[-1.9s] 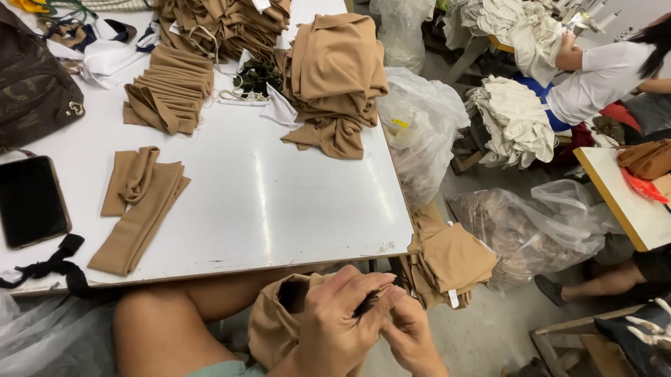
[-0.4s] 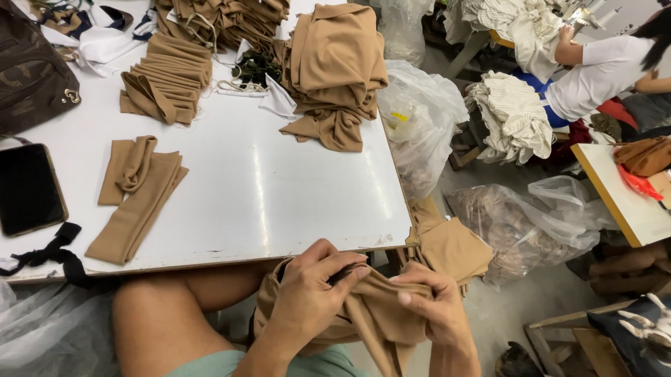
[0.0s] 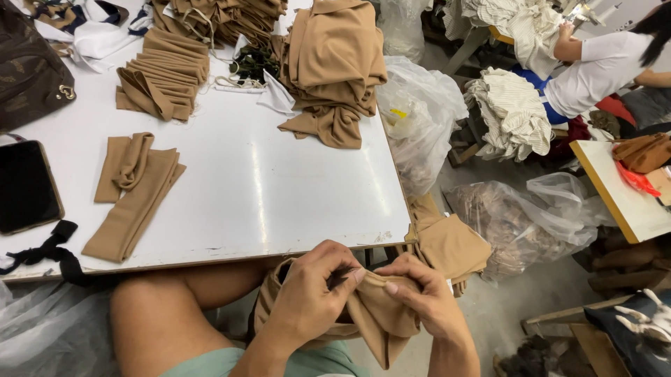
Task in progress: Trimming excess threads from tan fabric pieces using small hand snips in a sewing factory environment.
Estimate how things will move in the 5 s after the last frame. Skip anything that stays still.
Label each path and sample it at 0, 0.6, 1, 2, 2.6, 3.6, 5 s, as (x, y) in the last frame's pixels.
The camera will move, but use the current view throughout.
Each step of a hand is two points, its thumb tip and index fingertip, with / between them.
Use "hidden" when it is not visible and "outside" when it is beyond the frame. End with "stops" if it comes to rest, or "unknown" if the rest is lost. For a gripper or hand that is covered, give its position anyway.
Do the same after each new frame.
tan fabric piece: (359, 309) (353, 307) (350, 308) (318, 284) (319, 289) (314, 289) (341, 294)
small blue-handled thread snips: (338, 278) (353, 272) (348, 266) (360, 279) (359, 284) (356, 282) (321, 274)
left hand: (361, 272)/(358, 274) (372, 272)/(363, 272) (361, 266)/(352, 276) (366, 291)/(360, 261) (365, 297)/(355, 266) (362, 293)/(353, 264) (328, 272)/(322, 245)
right hand: (387, 284)/(378, 272) (381, 277)/(373, 266) (378, 281)/(368, 282) (375, 272)/(361, 268) (375, 278)/(357, 272) (372, 278)/(356, 269) (355, 282)/(352, 273)

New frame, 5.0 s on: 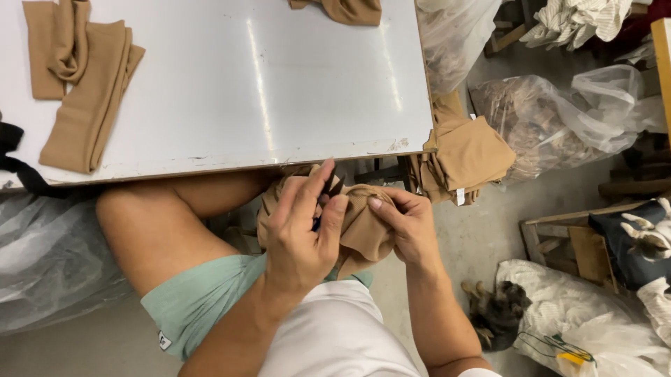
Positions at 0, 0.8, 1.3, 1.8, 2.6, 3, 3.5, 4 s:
tan fabric piece: (351, 218) (307, 202) (307, 197) (346, 220) (316, 211) stops
small blue-handled thread snips: (327, 199) (352, 214) (352, 207) (325, 208) (355, 218) (355, 219) (352, 209) (356, 215)
left hand: (336, 197)/(328, 163) (358, 206)/(356, 198) (359, 200)/(346, 197) (347, 207)/(336, 178) (365, 225)/(356, 196) stops
right hand: (368, 200)/(365, 190) (360, 204)/(356, 197) (357, 207)/(352, 202) (370, 204)/(361, 197) (372, 211)/(360, 198) stops

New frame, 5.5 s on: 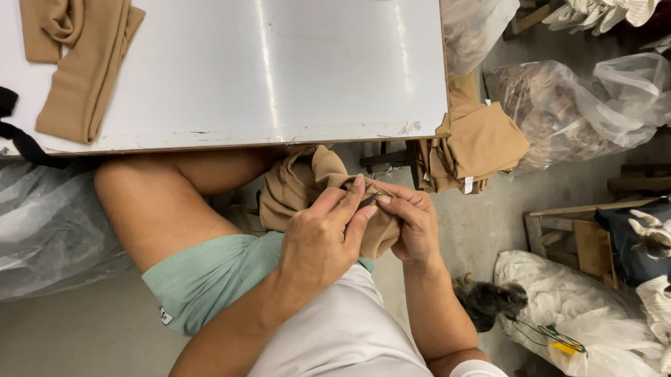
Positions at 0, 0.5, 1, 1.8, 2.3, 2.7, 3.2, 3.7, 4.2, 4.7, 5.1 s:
tan fabric piece: (317, 192) (316, 193) (309, 189) (304, 181) (310, 177) (343, 197) (348, 223) (338, 213) (344, 215) (320, 183) (318, 176)
small blue-handled thread snips: (363, 202) (366, 201) (359, 184) (347, 204) (358, 199) (338, 198) (348, 201) (333, 190) (332, 194) (304, 203) (299, 196)
left hand: (371, 208)/(365, 178) (371, 208)/(364, 180) (365, 192)/(359, 164) (353, 195)/(353, 183) (366, 192)/(354, 186) (349, 189)/(349, 184) (338, 198)/(354, 184) (318, 188)/(333, 180) (334, 181)/(329, 184) (319, 194)/(312, 212) (312, 186)/(323, 190)
right hand: (381, 199)/(370, 181) (382, 204)/(372, 185) (369, 205)/(358, 193) (357, 201)/(358, 186) (361, 201)/(356, 195) (369, 192)/(362, 181) (360, 196)/(351, 192) (342, 194)/(342, 204) (333, 205)/(344, 211) (328, 203)/(326, 203) (320, 197)/(327, 204)

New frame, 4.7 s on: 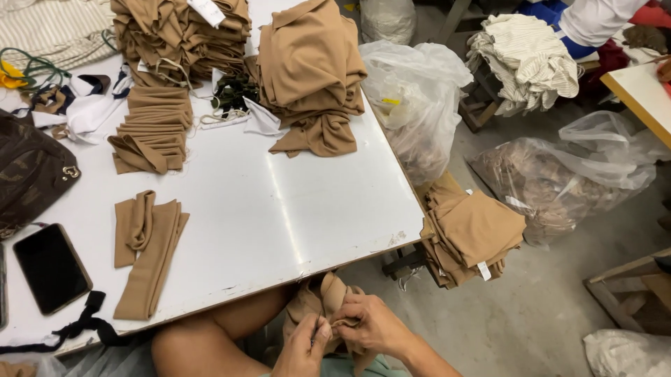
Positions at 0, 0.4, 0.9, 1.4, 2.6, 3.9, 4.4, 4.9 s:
tan fabric piece: (325, 309) (324, 302) (320, 314) (338, 320) (315, 315) stops
small blue-handled thread snips: (316, 331) (311, 326) (306, 318) (300, 310) (350, 329) (345, 324) (325, 334) (333, 337)
left hand: (326, 319)/(325, 338) (319, 313)/(331, 314) outside (318, 298)/(315, 302) (358, 336)/(342, 308) (352, 329)/(340, 305) (339, 321)/(322, 293) (340, 328)/(335, 316)
right hand: (334, 326)/(333, 326) (329, 322)/(337, 327) (332, 295)/(344, 299) (360, 294)/(352, 291) (367, 316)/(357, 309) (365, 317)/(354, 311) (343, 337)/(338, 329) (350, 323)/(347, 309)

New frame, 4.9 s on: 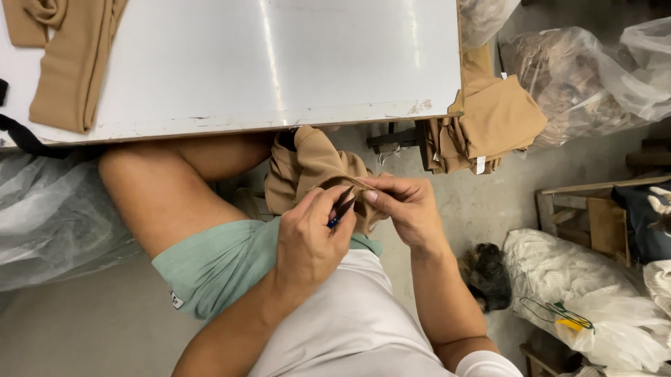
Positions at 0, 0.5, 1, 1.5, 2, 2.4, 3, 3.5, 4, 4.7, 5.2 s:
tan fabric piece: (317, 176) (314, 171) (323, 178) (334, 192) (325, 174) (322, 172) (319, 174) (317, 173) (316, 170) (326, 173) (324, 171)
small blue-handled thread snips: (341, 209) (348, 206) (328, 188) (289, 170) (327, 205) (326, 199) (317, 196) (317, 201) (300, 205) (317, 197) (307, 198)
left hand: (352, 202)/(349, 187) (352, 196)/(348, 189) (336, 189)/(330, 197) (296, 171)/(291, 177) (351, 191)/(341, 190) (343, 187)/(342, 189) (335, 189)/(336, 199) (335, 194)/(335, 200) (328, 187)/(321, 192) (328, 197)/(317, 202) (328, 189)/(324, 199)
right hand: (361, 197)/(360, 180) (357, 199)/(354, 186) (351, 193)/(344, 182) (357, 194)/(347, 190) (358, 193)/(355, 180) (350, 198)/(348, 185) (342, 202)/(340, 193) (331, 198)/(334, 189) (340, 184)/(339, 177) (333, 202)/(333, 187) (323, 204)/(327, 195)

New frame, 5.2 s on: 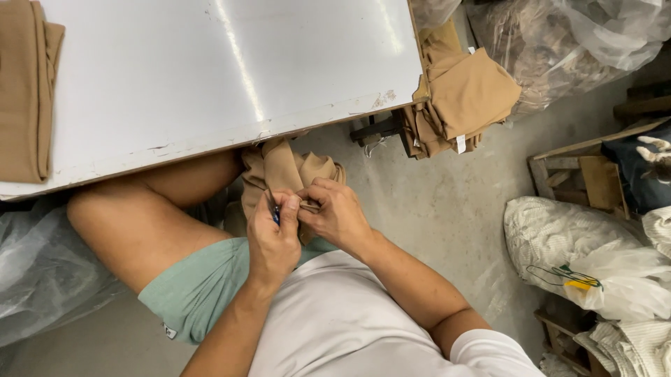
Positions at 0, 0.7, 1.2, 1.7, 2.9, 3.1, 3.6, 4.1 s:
tan fabric piece: (288, 178) (279, 178) (273, 179) (275, 179) (280, 180) (285, 182) (278, 184) (277, 184)
small blue-handled thread snips: (274, 208) (269, 209) (289, 210) (282, 205) (296, 211) (284, 204) (271, 206) (286, 219)
left hand: (293, 196)/(292, 207) (292, 191)/(287, 197) (303, 201)/(298, 198) (294, 200)/(290, 200) (302, 212)/(299, 203) (292, 198)/(292, 203) (284, 202)/(285, 216) (296, 214)/(294, 195)
right hand: (295, 211)/(298, 200) (301, 192)/(303, 178) (299, 196)/(295, 180) (295, 200)/(295, 176) (309, 205)/(306, 176) (299, 218)/(299, 198) (304, 196)/(300, 189) (318, 196)/(323, 185)

